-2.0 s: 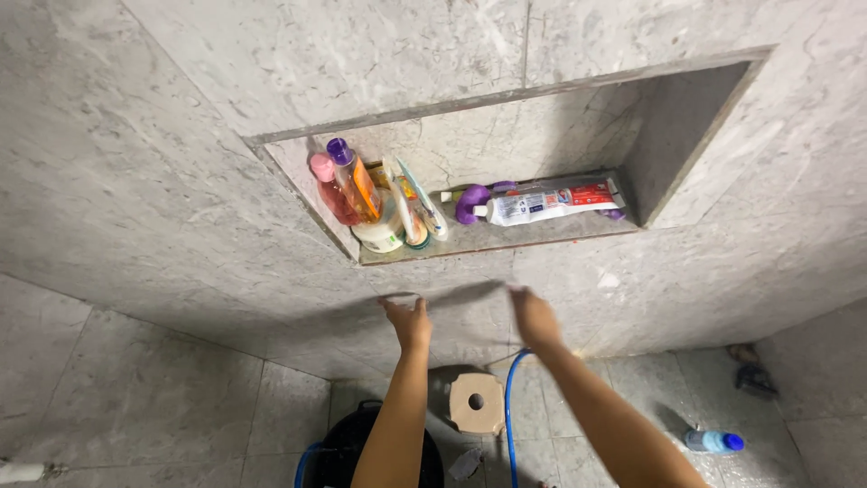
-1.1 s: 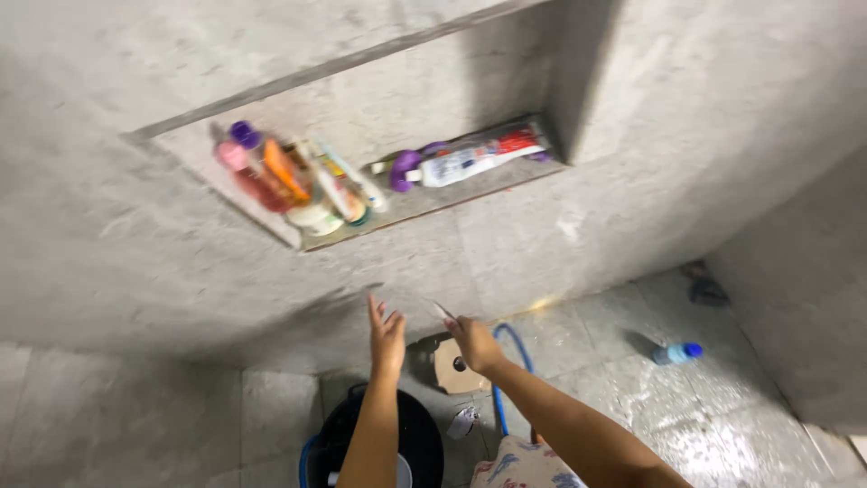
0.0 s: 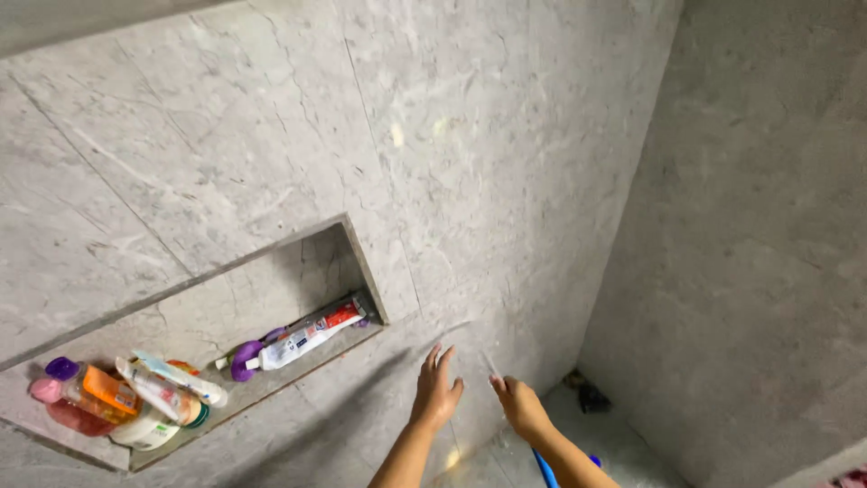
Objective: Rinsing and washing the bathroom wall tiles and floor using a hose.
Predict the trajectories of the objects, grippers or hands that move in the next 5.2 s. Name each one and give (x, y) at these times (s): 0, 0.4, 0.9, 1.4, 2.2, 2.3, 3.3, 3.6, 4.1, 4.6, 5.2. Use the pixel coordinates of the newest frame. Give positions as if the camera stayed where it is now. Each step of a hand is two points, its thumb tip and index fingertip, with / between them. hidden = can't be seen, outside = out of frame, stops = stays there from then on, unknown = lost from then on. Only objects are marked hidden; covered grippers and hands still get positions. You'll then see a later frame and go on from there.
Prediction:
blue water hose: (546, 469) (546, 347) (511, 260) (540, 252) (639, 217) (651, 209) (659, 294) (655, 342) (698, 364) (643, 343) (694, 353)
left hand: (460, 378)/(443, 340) (406, 228)/(416, 183) (344, 120)/(315, 50) (352, 130)/(334, 73) (494, 118)/(479, 59) (512, 105)/(500, 46) (518, 265)/(513, 230) (508, 283)/(502, 250) (541, 305)/(534, 273) (555, 287)/(541, 274) (573, 301)/(571, 298)
right hand: (491, 375)/(504, 397) (446, 214)/(455, 214) (397, 58)/(406, 71) (440, 73)/(450, 100) (560, 46)/(563, 73) (583, 41)/(583, 65) (656, 120)/(657, 129) (653, 192)/(655, 199) (671, 253)/(673, 266) (591, 277)/(596, 294) (658, 258)/(659, 280)

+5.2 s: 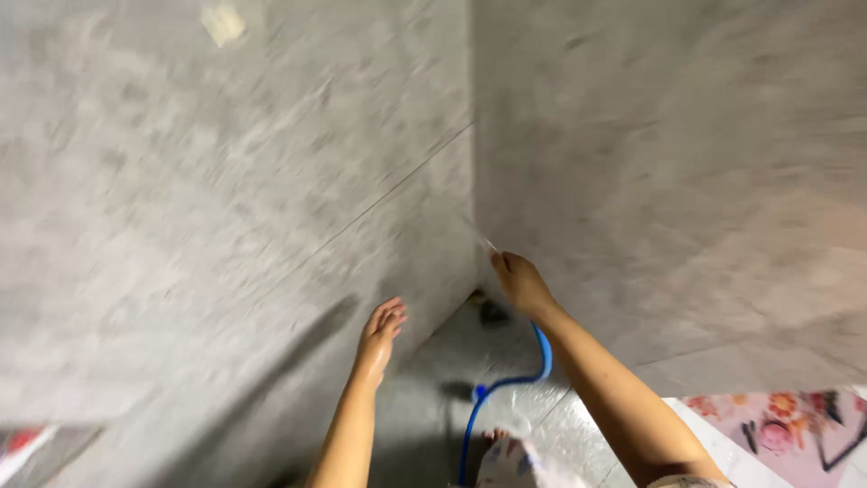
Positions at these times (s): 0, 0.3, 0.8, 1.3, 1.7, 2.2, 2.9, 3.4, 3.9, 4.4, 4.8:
blue water hose: (522, 380) (632, 460) outside outside outside outside hidden hidden (812, 439) outside outside
left hand: (396, 313)/(401, 301) (436, 284)/(444, 271) (493, 310)/(506, 298) (502, 287)/(510, 269) (515, 293)/(518, 270) (553, 211)/(527, 168) (512, 193)/(483, 141) (467, 217)/(442, 175) (444, 245)/(424, 213) (470, 338)/(460, 317) (509, 400)/(502, 380)
right hand: (492, 253)/(498, 275) (654, 273)/(656, 280) outside outside unknown

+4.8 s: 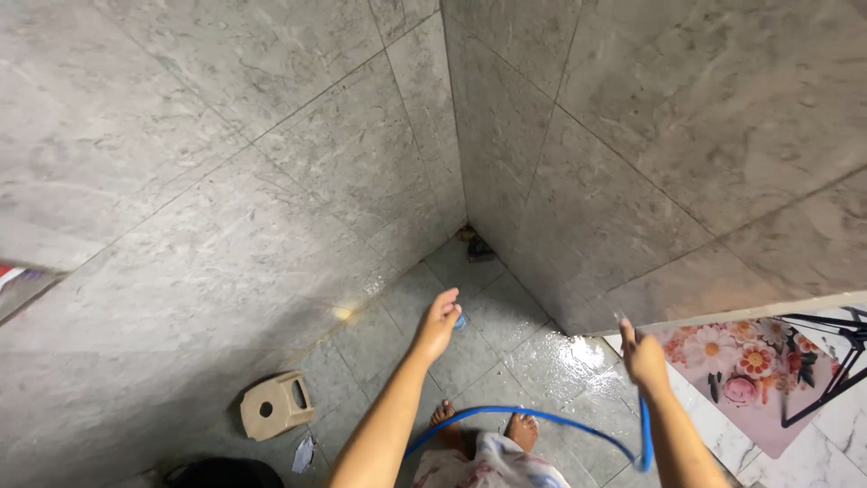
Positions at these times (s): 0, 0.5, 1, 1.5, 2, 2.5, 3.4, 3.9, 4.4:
blue water hose: (549, 416) (512, 387) (499, 369) (497, 364) (476, 345) (464, 360) (435, 372) (373, 418) (335, 446)
left hand: (457, 305)/(454, 288) (448, 358)/(449, 349) (477, 343)/(478, 335) (448, 360)/(439, 348) (446, 369)/(438, 349) (440, 353)/(425, 338) (418, 364)/(400, 351) (403, 377)/(385, 364) (380, 377)/(363, 366)
right hand: (623, 319)/(627, 344) (582, 349)/(583, 366) (547, 361)/(538, 378) (547, 306)/(552, 321) (526, 258)/(534, 274) (525, 281)/(533, 295) (500, 299)/(511, 310) (478, 319)/(491, 329) (453, 309)/(466, 321)

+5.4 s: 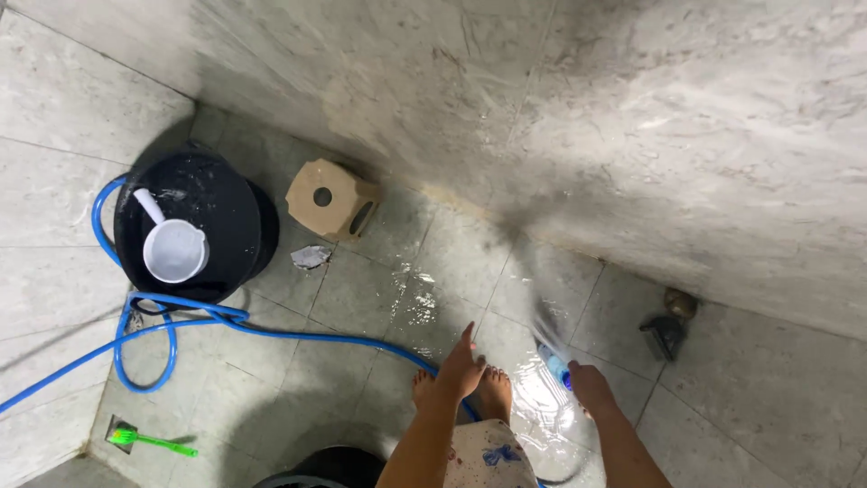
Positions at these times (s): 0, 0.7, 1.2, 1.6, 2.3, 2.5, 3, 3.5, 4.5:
blue water hose: (325, 338) (260, 351) (245, 344) (223, 346) (160, 328) (146, 325) (174, 350) (206, 367) (217, 371)
left hand: (483, 360)/(468, 321) (415, 380)/(397, 349) (336, 381)/(323, 356) (309, 361)/(299, 344) (322, 289)/(320, 282) (329, 275)/(329, 267) (284, 313)/(297, 325) (262, 383)/(265, 375) (322, 353)/(326, 352)
right hand: (579, 365)/(581, 373) (535, 334)/(534, 362) (468, 314)/(481, 338) (418, 288)/(431, 311) (321, 273)/(332, 288) (291, 285)/(301, 303) (302, 317)/(310, 329) (304, 308)/(319, 311) (277, 270)/(289, 253)

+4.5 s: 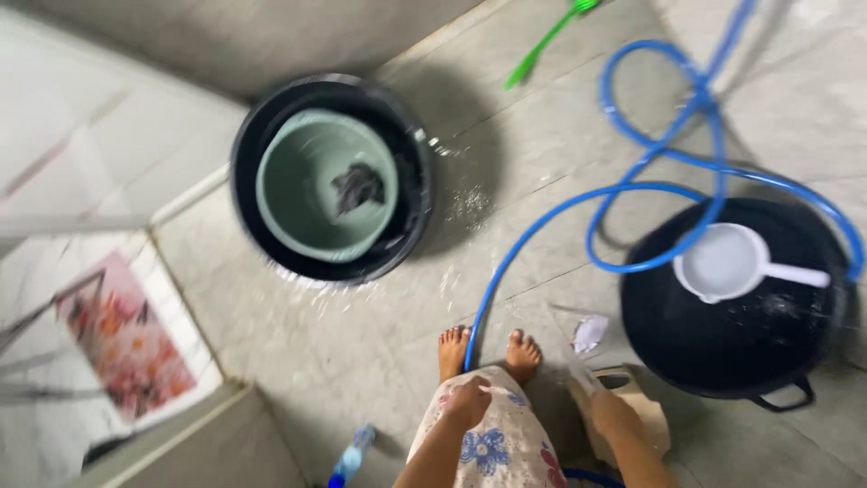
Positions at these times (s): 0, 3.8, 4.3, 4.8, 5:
blue water hose: (555, 213) (317, 352) (307, 400) (294, 393) (285, 382)
right hand: (590, 394)/(595, 406) (257, 390)/(280, 389) (256, 360)/(276, 359) (243, 350)/(259, 346) (233, 335)/(246, 328)

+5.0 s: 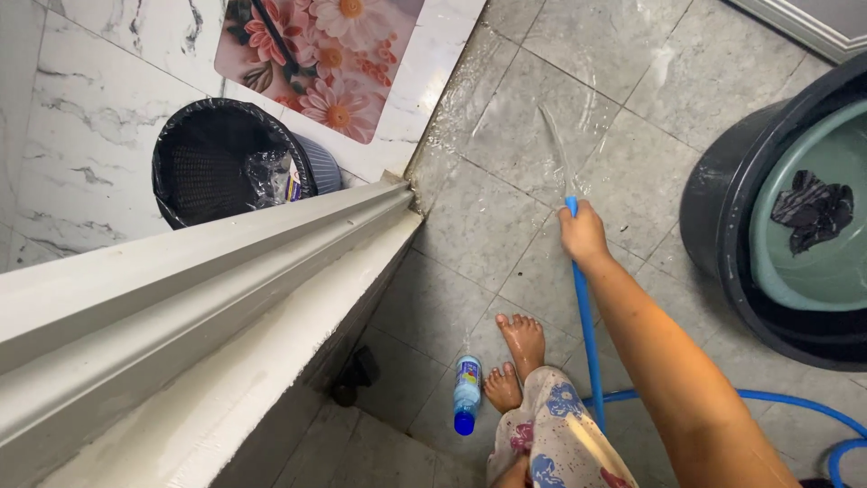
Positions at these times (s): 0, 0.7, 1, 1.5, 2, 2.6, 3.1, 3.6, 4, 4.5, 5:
blue water hose: (591, 346) (626, 387) (646, 390) (753, 411) (728, 411) (762, 415) (780, 413) (631, 410) (641, 477) (848, 413) (808, 418)
large black tub with nested green basin and dark cloth: (797, 217) (797, 217) (797, 217) (797, 217) (797, 217) (797, 217) (797, 217) (797, 217) outside (805, 295) outside
left hand: (533, 463)/(534, 440) (525, 350)/(523, 329) (516, 360)/(509, 338) (509, 361)/(502, 336) (514, 378)/(511, 364) (601, 320)/(599, 305) (748, 285)/(740, 273) (729, 333)/(728, 331) (720, 381)/(712, 361) (649, 367)/(642, 347) (708, 381)/(704, 378)
right hand: (563, 207)/(571, 211) (575, 223)/(579, 229) (595, 219)/(592, 244) (596, 262)/(593, 287) (553, 377)/(557, 392) (606, 351)/(594, 369) (599, 358)/(611, 354) (543, 361)/(542, 351) (581, 350)/(581, 339) (641, 371)/(644, 367) (644, 394)/(625, 392)

